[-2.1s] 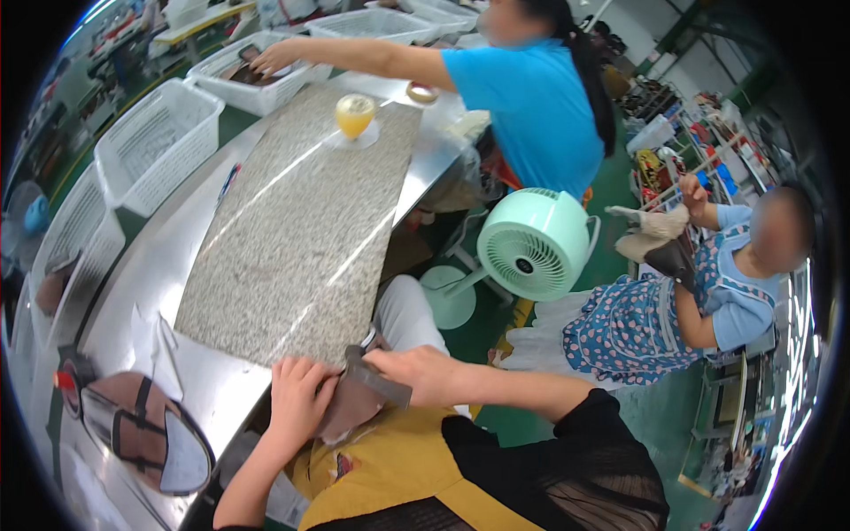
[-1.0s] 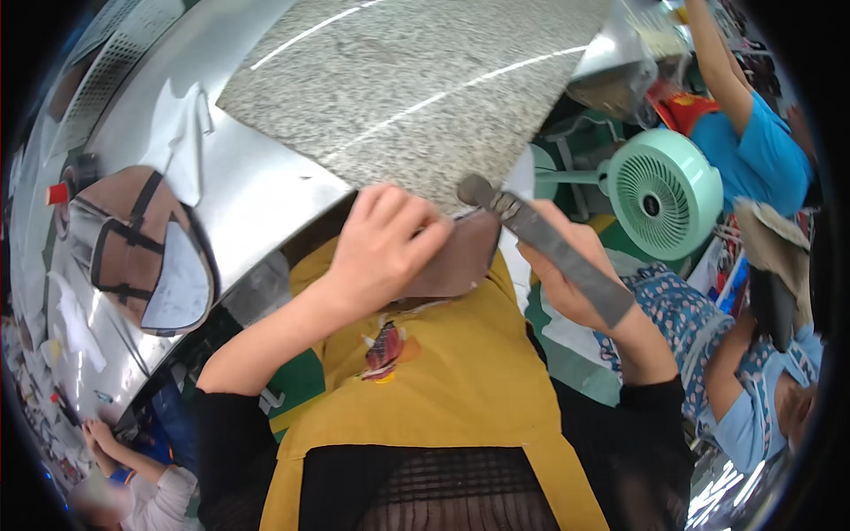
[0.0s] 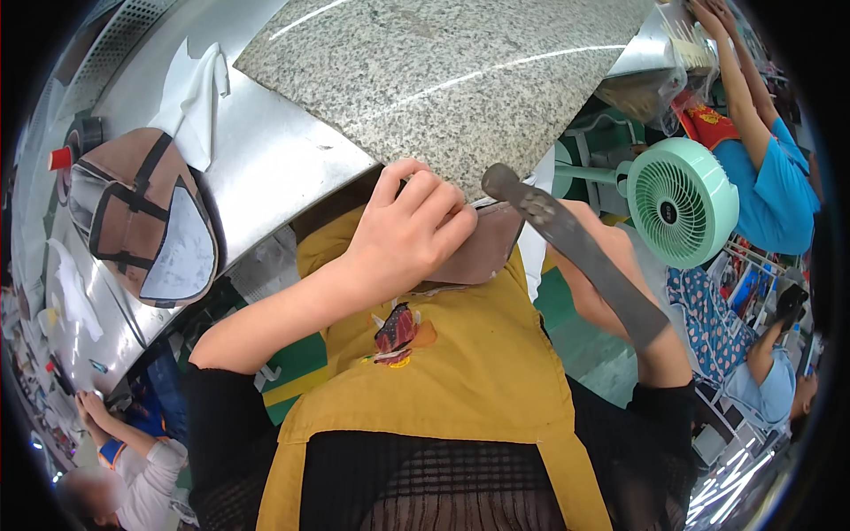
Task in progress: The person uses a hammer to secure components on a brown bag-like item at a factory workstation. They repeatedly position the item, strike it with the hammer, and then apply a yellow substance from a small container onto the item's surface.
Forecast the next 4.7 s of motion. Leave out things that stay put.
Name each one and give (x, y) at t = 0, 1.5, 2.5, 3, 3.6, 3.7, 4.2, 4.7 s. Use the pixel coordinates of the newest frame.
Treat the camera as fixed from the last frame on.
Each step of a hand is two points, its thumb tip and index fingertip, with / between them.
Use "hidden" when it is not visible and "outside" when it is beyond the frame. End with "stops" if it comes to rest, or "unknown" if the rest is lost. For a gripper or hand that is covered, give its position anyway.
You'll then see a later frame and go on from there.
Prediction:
metal hammer with wooden handle: (574, 244) (509, 78) (509, 78) (509, 78) (509, 78) (509, 78) (509, 78) (489, 74)
brown shoe upper with black straps: (467, 247) (431, 282) (442, 276) (438, 259) (462, 254) (463, 255) (466, 251) (444, 257)
left hand: (445, 221)/(463, 211) (425, 260)/(435, 254) (436, 259)/(433, 254) (453, 212)/(440, 204) (464, 234)/(471, 212) (466, 236)/(473, 213) (462, 229)/(473, 209) (455, 219)/(481, 199)
right hand: (543, 250)/(530, 210) (452, 275)/(454, 254) (489, 237)/(483, 225) (492, 211)/(497, 197) (495, 222)/(502, 208) (496, 224)/(503, 209) (502, 219)/(508, 206) (508, 89)/(507, 53)

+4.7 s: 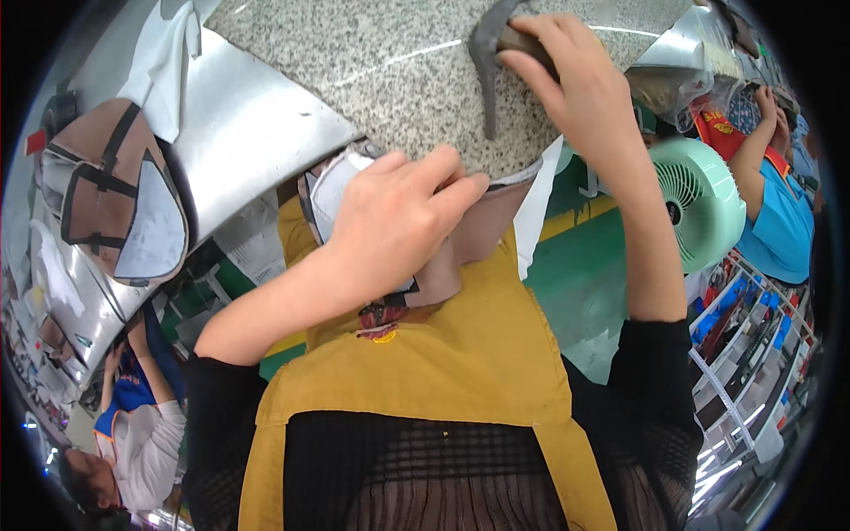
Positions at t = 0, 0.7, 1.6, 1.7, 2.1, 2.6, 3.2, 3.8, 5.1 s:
metal hammer with wooden handle: (502, 42) (586, 237) (577, 232) (597, 220) (537, 247) (521, 238) (516, 235) (519, 230) (570, 228)
left hand: (447, 200)/(478, 181) (445, 213)/(485, 185) (440, 214)/(477, 191) (438, 212)/(478, 188) (440, 210)/(461, 193) (427, 211)/(451, 192) (425, 213)/(436, 206) (438, 202)/(440, 185) (433, 214)/(461, 190)
right hand: (522, 61)/(526, 22) (573, 240)/(561, 200) (566, 243)/(545, 193) (573, 245)/(560, 192) (527, 244)/(525, 207) (514, 240)/(514, 206) (512, 240)/(508, 202) (523, 248)/(507, 195) (551, 246)/(532, 195)

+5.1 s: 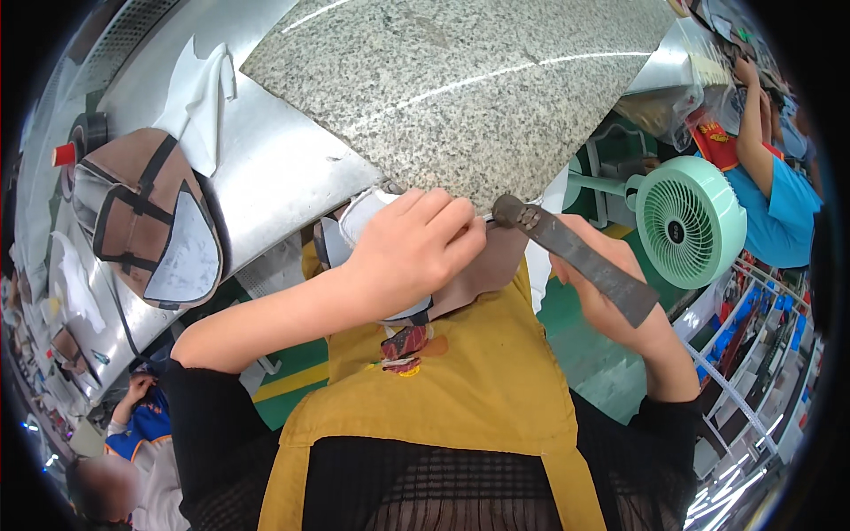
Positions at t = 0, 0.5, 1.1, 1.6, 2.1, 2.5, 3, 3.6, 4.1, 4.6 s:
metal hammer with wooden handle: (574, 252) (553, 275) (556, 268) (552, 269) (545, 273) (542, 271) (521, 278) (550, 240) (530, 79) (548, 93)
brown shoe upper with black straps: (454, 268) (449, 269) (448, 273) (444, 270) (442, 272) (437, 271) (440, 270) (444, 277) (428, 387) (564, 236)
left hand: (452, 247)/(476, 224) (450, 244)/(472, 223) (441, 254)/(464, 231) (439, 245)/(456, 228) (438, 248)/(455, 233) (439, 246)/(448, 237) (438, 244)/(442, 238) (403, 257)/(433, 222) (341, 366)/(368, 346) (320, 96)/(310, 44)
right hand: (559, 271)/(539, 225) (537, 273)/(526, 231) (550, 273)/(522, 231) (528, 269)/(519, 229) (529, 272)/(511, 234) (523, 275)/(511, 235) (506, 276)/(490, 237) (541, 256)/(521, 224) (530, 93)/(541, 74) (578, 151)/(539, 94)

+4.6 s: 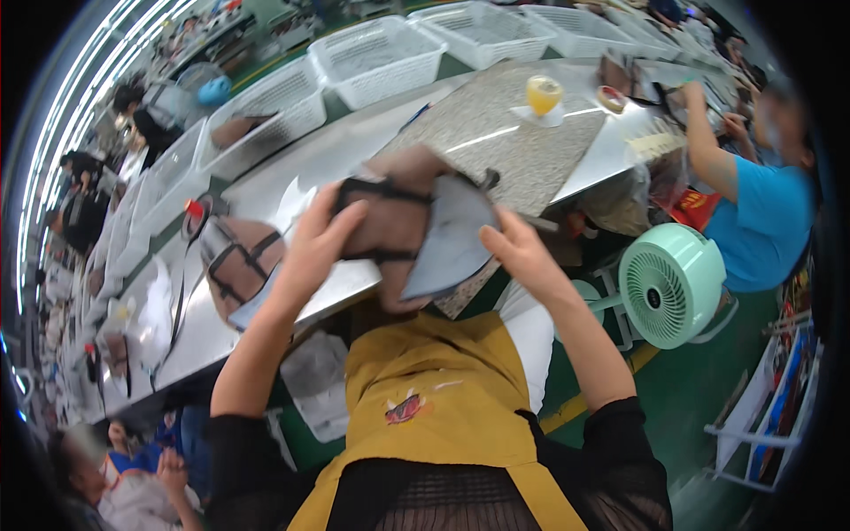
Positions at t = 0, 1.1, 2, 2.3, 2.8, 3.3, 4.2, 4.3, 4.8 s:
metal hammer with wooden handle: (515, 215) (515, 215) (515, 215) (515, 215) (515, 215) (488, 212) (529, 183) (528, 182) (508, 165)
brown shoe upper with black straps: (414, 226) (444, 134) (481, 28) stops
brown shoe upper with black straps: (243, 265) (243, 265) (243, 265) (243, 265) (243, 265) (256, 272) (432, 195) (429, 196) (423, 195)
left hand: (360, 206)/(360, 190) (369, 254)/(375, 248) (380, 242)/(384, 235) (374, 279)/(376, 272) (326, 315)/(323, 307) (231, 270)/(221, 264) (405, 191)/(404, 179) (410, 195)/(408, 181) (414, 200)/(414, 183)
right hand: (479, 227)/(470, 210) (467, 38)/(453, 58) (237, 160)/(124, 269) (213, 232)/(107, 348) (196, 381)/(134, 456) (471, 237)/(462, 221) (534, 185)/(531, 163) (535, 187)/(530, 164) (445, 169)/(429, 153)

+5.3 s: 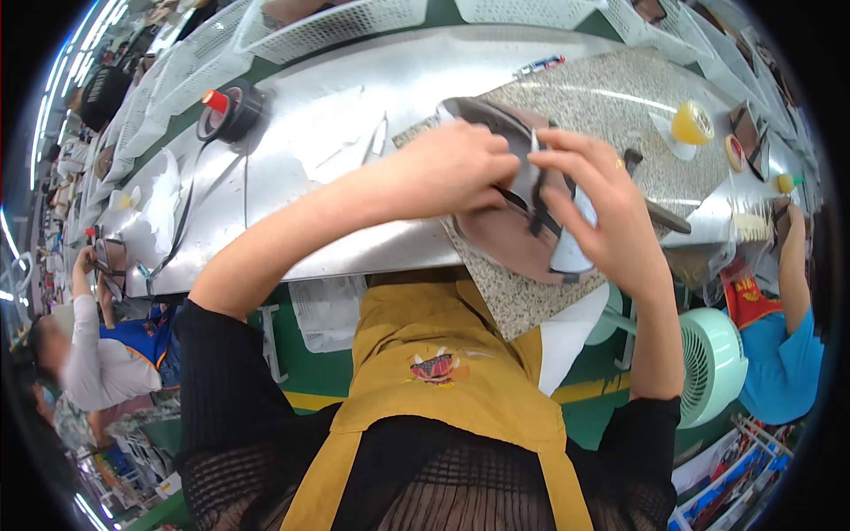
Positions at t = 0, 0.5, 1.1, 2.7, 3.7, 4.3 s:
brown shoe upper with black straps: (518, 192) (518, 200) (525, 205) (543, 216) (534, 383) (503, 377)
left hand: (493, 202)/(495, 182) (481, 218)/(496, 176) (455, 161)/(481, 169) (416, 212)/(451, 203) (512, 376)/(519, 363) (482, 359)/(490, 349)
right hand: (552, 200)/(544, 159) (571, 193)/(567, 181) (647, 231)/(642, 209) (627, 217)/(648, 181) (555, 378)/(565, 375) (535, 386)/(539, 365)

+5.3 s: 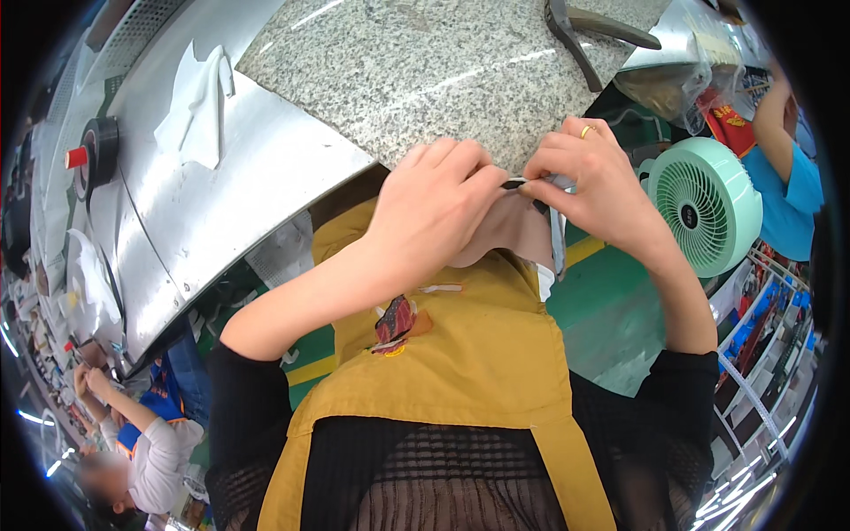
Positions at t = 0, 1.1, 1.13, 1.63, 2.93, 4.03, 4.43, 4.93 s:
metal hammer with wooden handle: (576, 24) (577, 32) (570, 31) (639, 183) (593, 241) (582, 236) (605, 222) (597, 230)
left hand: (482, 194)/(493, 179) (487, 196)/(510, 185) (488, 195)/(511, 184) (488, 204)/(520, 184) (477, 195)/(501, 184) (443, 208)/(475, 190) (445, 204)/(468, 193) (439, 210)/(459, 195)
right hand: (533, 187)/(539, 179) (599, 39)/(593, 11) (591, 37)/(585, 10) (620, 196)/(609, 167) (570, 254)/(564, 197) (564, 250)/(551, 196) (564, 255)/(548, 181) (553, 240)/(540, 193)

